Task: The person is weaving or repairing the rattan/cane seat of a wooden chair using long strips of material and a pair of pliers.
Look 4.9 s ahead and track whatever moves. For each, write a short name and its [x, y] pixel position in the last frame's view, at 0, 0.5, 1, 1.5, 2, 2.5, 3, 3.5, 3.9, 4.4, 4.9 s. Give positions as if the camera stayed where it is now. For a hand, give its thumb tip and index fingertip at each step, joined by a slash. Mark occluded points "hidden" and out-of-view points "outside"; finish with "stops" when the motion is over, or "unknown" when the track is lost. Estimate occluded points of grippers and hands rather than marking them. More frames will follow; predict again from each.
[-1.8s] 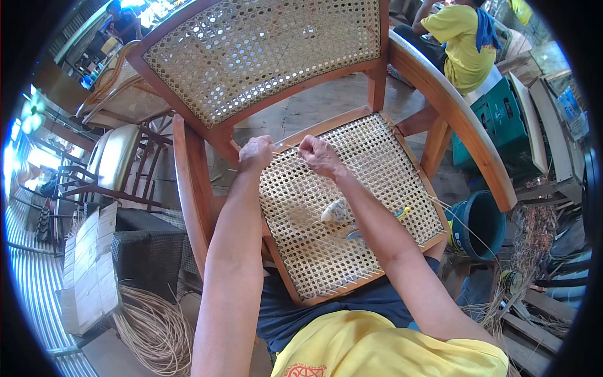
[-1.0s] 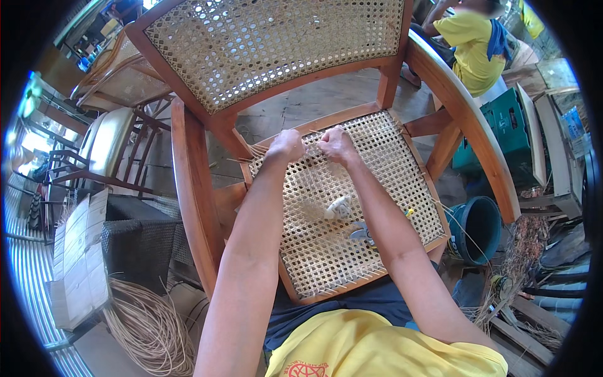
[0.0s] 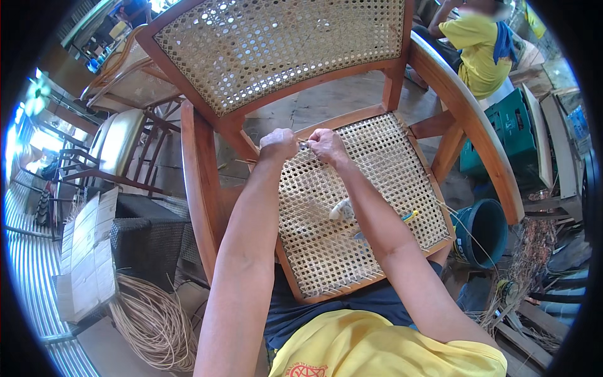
left hand: [294, 144]/[291, 142] [301, 146]/[296, 142] [301, 146]/[299, 146] [309, 145]/[297, 151] [277, 142]/[267, 142] [293, 147]/[287, 143] [300, 150]/[292, 156] [298, 154]/[293, 157] [294, 158]/[290, 165] [288, 150]/[285, 153] [295, 148]/[287, 147]
right hand: [308, 143]/[311, 143] [321, 143]/[329, 145] [317, 147]/[320, 145] [314, 149]/[317, 147] [302, 151]/[302, 147] [305, 143]/[307, 142] [314, 143]/[320, 139] [314, 144]/[317, 143] [308, 149]/[313, 148] stops

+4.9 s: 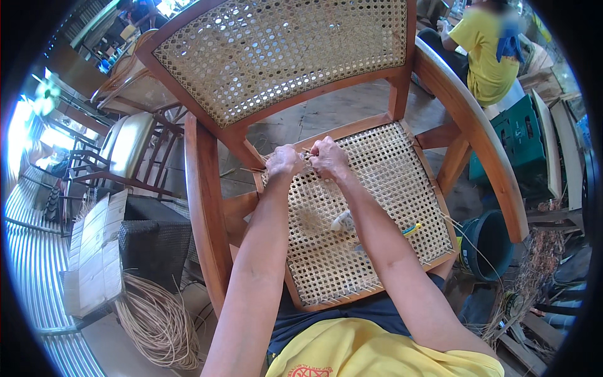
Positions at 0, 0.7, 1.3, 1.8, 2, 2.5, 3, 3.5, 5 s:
yellow and green handled cutters: [362, 246] [362, 246] [362, 246] [372, 240] [369, 242] [443, 274] [446, 250] [398, 265] [394, 245]
small metal weaving tool: hidden hidden [288, 134] [375, 159] [403, 175] [458, 215] [474, 225] hidden [381, 221]
long rattan strip: [474, 246] [474, 246] [474, 246] [474, 246] [474, 246] [479, 253] [485, 256] [484, 227] hidden
left hand: [301, 157]/[293, 156] [306, 148]/[287, 145] [297, 142]/[286, 141] [374, 165]/[365, 161] [444, 202]/[438, 195] [448, 223]/[451, 217] [462, 233]/[465, 230] [454, 214]/[455, 211] [374, 231]/[370, 219]
right hand: [312, 157]/[316, 155] [358, 165]/[361, 156] [433, 306]/[448, 296] [386, 268]/[393, 227] [388, 266]/[392, 236] [439, 291]/[439, 277] [443, 263]/[447, 249] [400, 288]/[410, 258] [428, 239]/[432, 220]

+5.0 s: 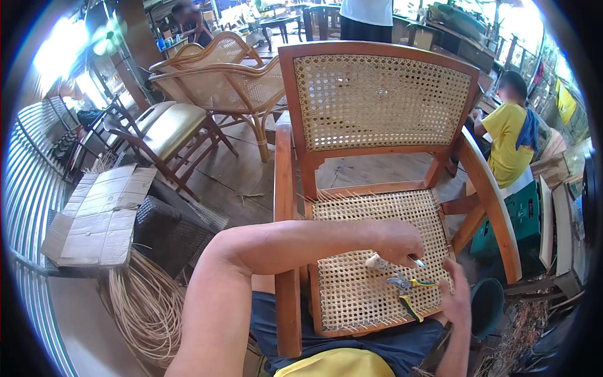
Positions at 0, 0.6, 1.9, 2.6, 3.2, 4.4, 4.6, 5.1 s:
small metal weaving tool: [416, 261] [433, 237] [403, 203] [428, 238] [439, 254] [406, 236] [400, 233] [397, 235]
long rattan strip: hidden hidden hidden [459, 276] [456, 276] [472, 319] outside hidden
left hand: [410, 268]/[407, 259] [422, 249]/[417, 240] [413, 231]/[404, 221] [402, 251]/[392, 247] [439, 258]/[435, 252] [412, 242]/[405, 243] [411, 234]/[405, 238] [410, 233]/[404, 235]
right hand: [446, 282]/[450, 268] [422, 261]/[421, 257] [407, 242]/[409, 232] [468, 283]/[469, 281] [468, 278]/[470, 276] [494, 306]/[496, 302] outside outside

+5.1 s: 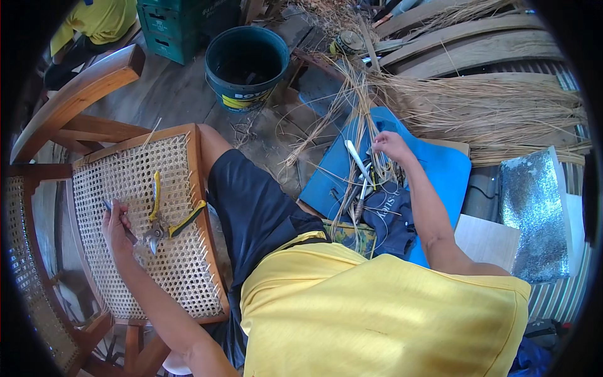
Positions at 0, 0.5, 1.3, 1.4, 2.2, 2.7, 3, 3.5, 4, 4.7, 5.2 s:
yellow and green handled cutters: [162, 224] [162, 224] [162, 224] [162, 224] [162, 224] [171, 228] [194, 160] [192, 139] [183, 132] stops
small metal weaving tool: [118, 219] [118, 220] [122, 197] [125, 195] [121, 168] [122, 154] [127, 152] [135, 149] [143, 146] stops
left hand: [114, 200]/[118, 205] [116, 201]/[119, 205] [123, 198]/[129, 195] [125, 193]/[130, 192] [127, 169]/[127, 182] [130, 148]/[131, 151] [151, 123]/[150, 122] [155, 124]/[154, 125] [147, 150]/[148, 146] [152, 153]/[153, 145] [153, 152]/[154, 144]
right hand: [376, 145]/[376, 142] [406, 163]/[407, 164] [206, 94]/[206, 94] [169, 112]/[170, 112] [169, 149]/[178, 136] [195, 230]/[172, 208] [206, 175]/[207, 164] [182, 143]/[190, 148] [176, 137]/[184, 142] [176, 141]/[187, 143] [179, 141]/[188, 143]

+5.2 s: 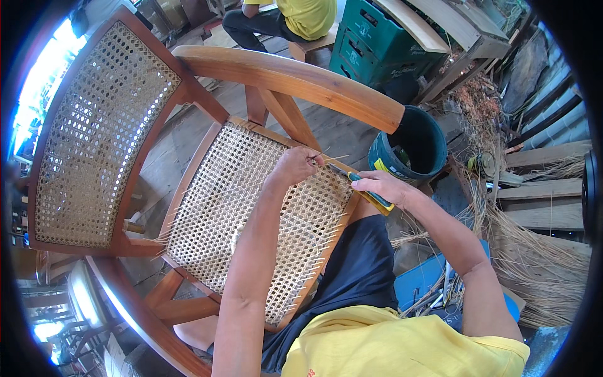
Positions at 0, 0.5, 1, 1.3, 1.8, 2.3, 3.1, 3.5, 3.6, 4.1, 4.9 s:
yellow and green handled cutters: [360, 184] [359, 211] [353, 251] stops
right hand: [355, 185]/[352, 187] [356, 221]/[351, 209] [355, 266]/[351, 247] stops

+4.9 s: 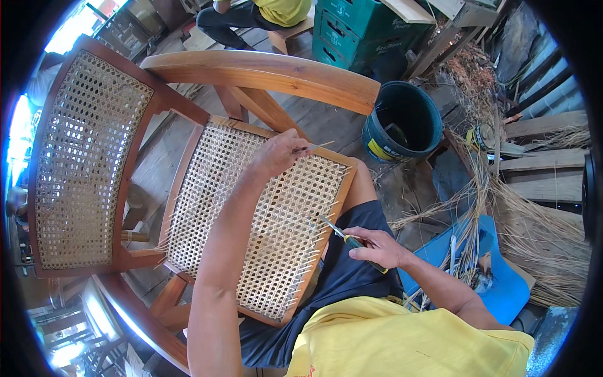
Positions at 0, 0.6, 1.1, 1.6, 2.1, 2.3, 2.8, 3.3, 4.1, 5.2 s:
yellow and green handled cutters: [351, 240] [351, 240] [353, 238] [363, 214] [351, 167] [344, 163] [339, 165] [323, 207] [302, 241] [302, 241]
small metal weaving tool: [301, 150] [297, 144] [306, 135] [281, 142] [307, 132] [317, 130] [322, 130] [312, 135] [296, 143] [313, 145]
short rattan strip: [323, 144] [321, 145] [324, 145] [317, 146] [321, 145] [323, 144] [323, 146] [304, 148] [305, 141] [325, 118]
left hand: [304, 153]/[309, 149] [305, 153]/[305, 148] [310, 152]/[303, 150] [296, 146]/[296, 144] [308, 141]/[312, 142] [314, 141]/[315, 142] [318, 144]/[314, 142] [306, 134]/[304, 133] [301, 152]/[300, 142] [301, 152]/[297, 148]
right hand: [353, 255]/[346, 234] [353, 254]/[346, 234] [353, 252]/[345, 234] [368, 223]/[357, 222] [343, 167]/[342, 173] [335, 165]/[337, 170] [331, 172]/[336, 158] [331, 226]/[326, 197] [315, 154]/[313, 145] [325, 127]/[322, 122]

